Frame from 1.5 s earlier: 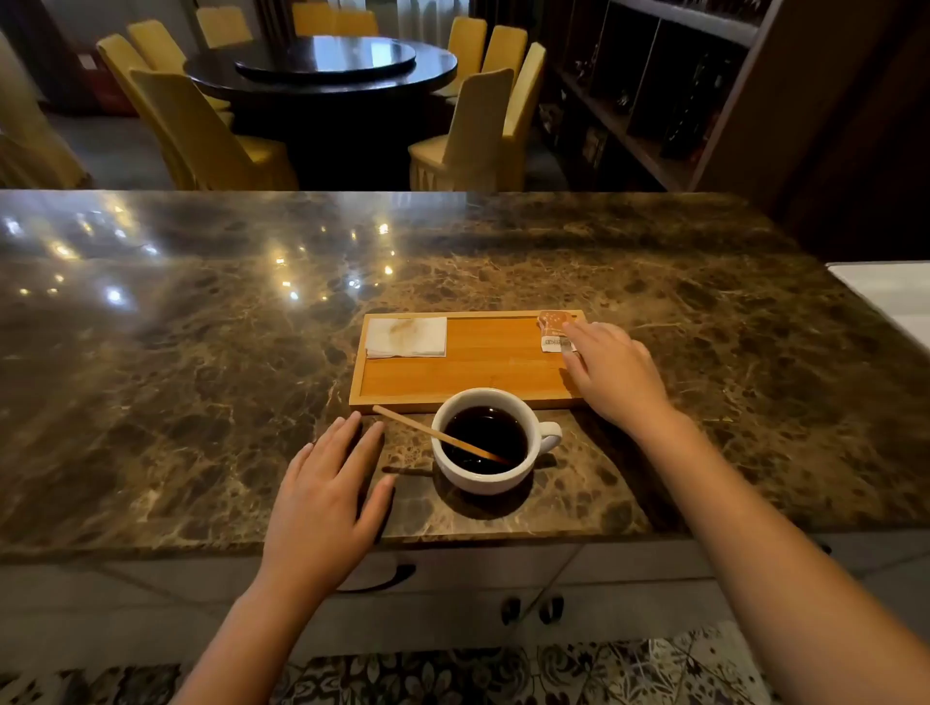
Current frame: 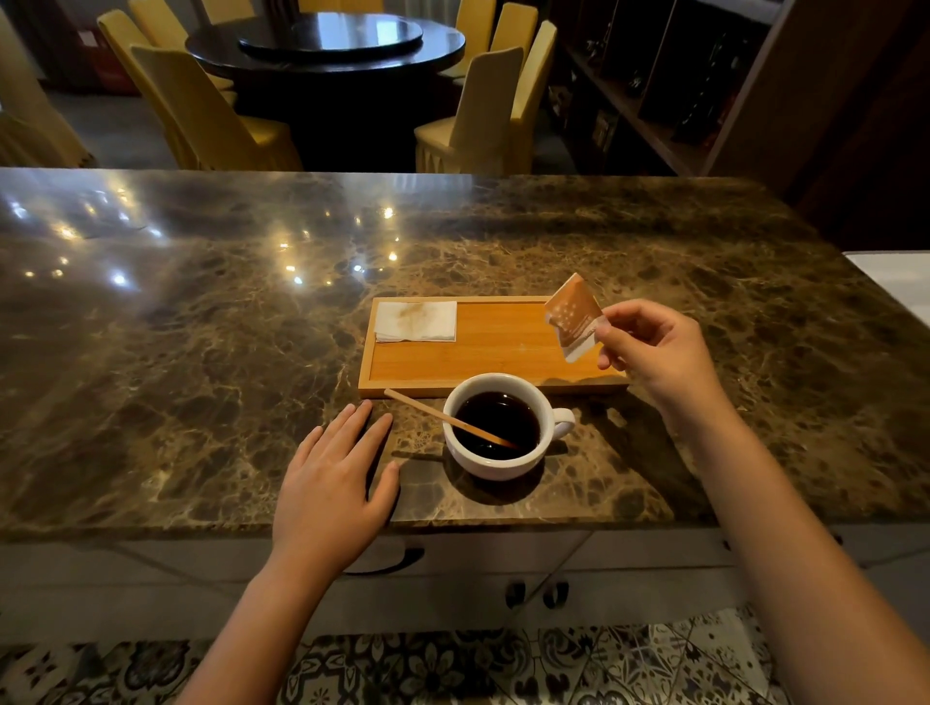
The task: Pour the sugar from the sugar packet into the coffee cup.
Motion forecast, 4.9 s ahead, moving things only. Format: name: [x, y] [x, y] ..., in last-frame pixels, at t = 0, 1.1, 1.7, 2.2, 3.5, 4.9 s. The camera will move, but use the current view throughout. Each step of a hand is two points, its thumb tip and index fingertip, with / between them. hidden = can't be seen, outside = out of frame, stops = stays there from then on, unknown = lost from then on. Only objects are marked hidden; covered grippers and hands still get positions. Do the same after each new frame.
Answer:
orange and white sugar packet: [574, 315] [515, 381] [522, 381] [534, 358] [561, 315] [571, 309]
right hand: [594, 327]/[590, 319] [538, 358]/[525, 352] [545, 355]/[537, 353] [544, 360]/[547, 354] [577, 318]/[574, 313] [564, 330]/[556, 317]

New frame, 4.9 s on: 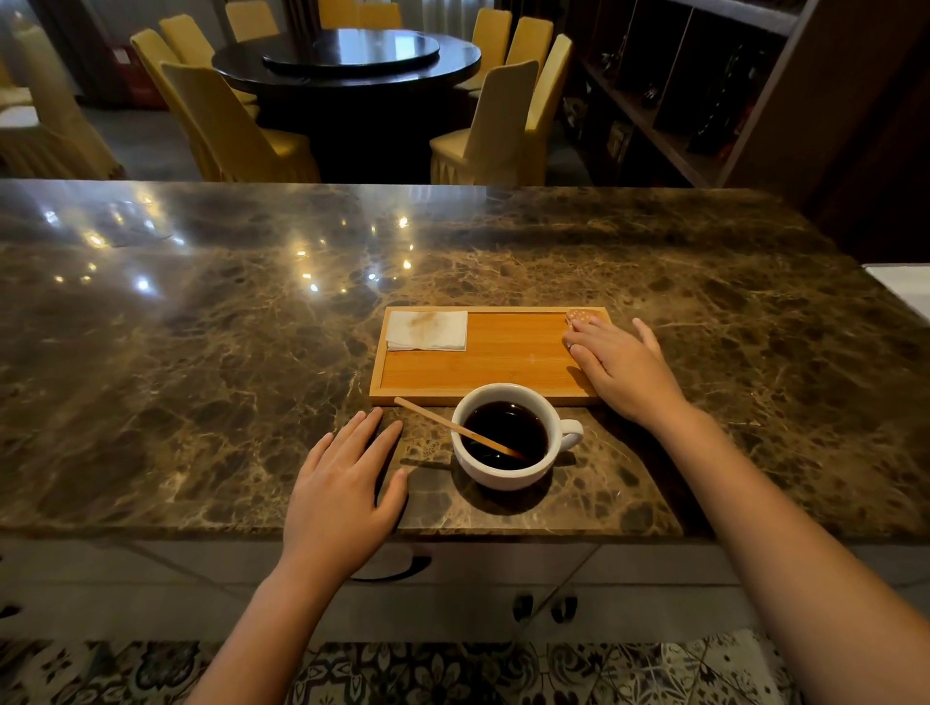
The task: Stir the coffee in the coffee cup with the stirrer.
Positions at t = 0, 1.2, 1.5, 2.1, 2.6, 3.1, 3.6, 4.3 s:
wooden stirrer: [458, 427] [550, 409] [540, 424] [547, 427] [537, 404] [521, 418] [558, 423] [551, 429]
right hand: [574, 342]/[566, 329] [557, 370]/[550, 366] [555, 409]/[545, 402] [553, 409]/[543, 413] [549, 398]/[538, 393] [545, 396]/[531, 398] [565, 414]/[553, 414] [567, 407]/[553, 411]

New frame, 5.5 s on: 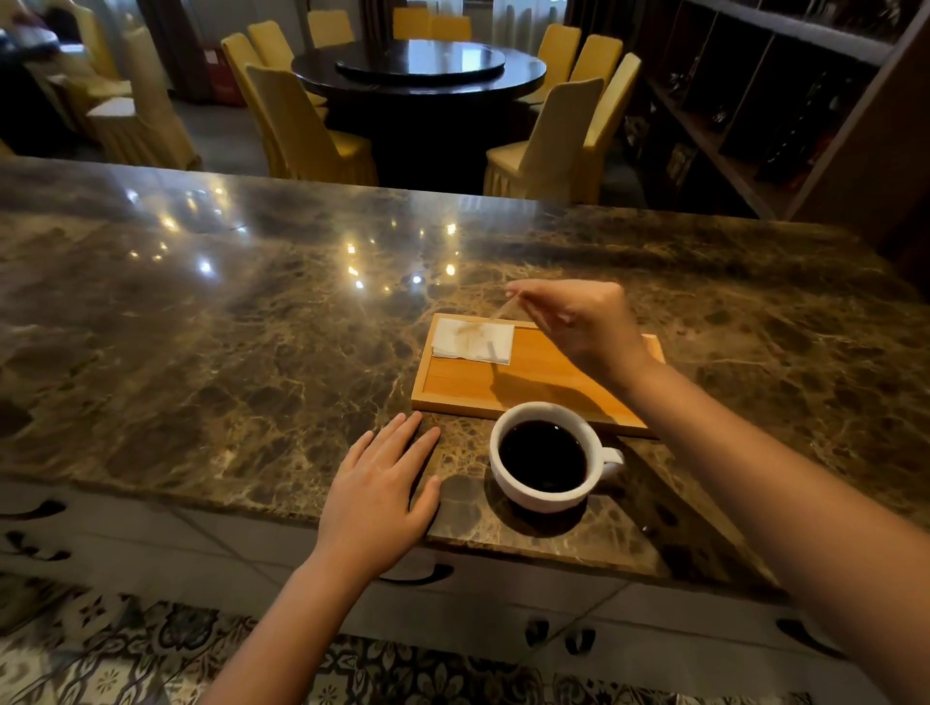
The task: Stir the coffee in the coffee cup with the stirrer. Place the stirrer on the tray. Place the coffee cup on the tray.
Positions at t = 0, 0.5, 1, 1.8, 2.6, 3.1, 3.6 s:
wooden stirrer: [507, 305] [456, 377] stops
white coffee cup: [546, 456] [546, 456] [546, 456] [543, 460] [578, 351] [570, 333] [564, 340]
right hand: [518, 302]/[509, 287] [463, 371]/[454, 361] [492, 376]/[488, 355] [600, 463]/[592, 474] [636, 350]/[624, 367] [622, 332]/[609, 347] [615, 335]/[602, 353]

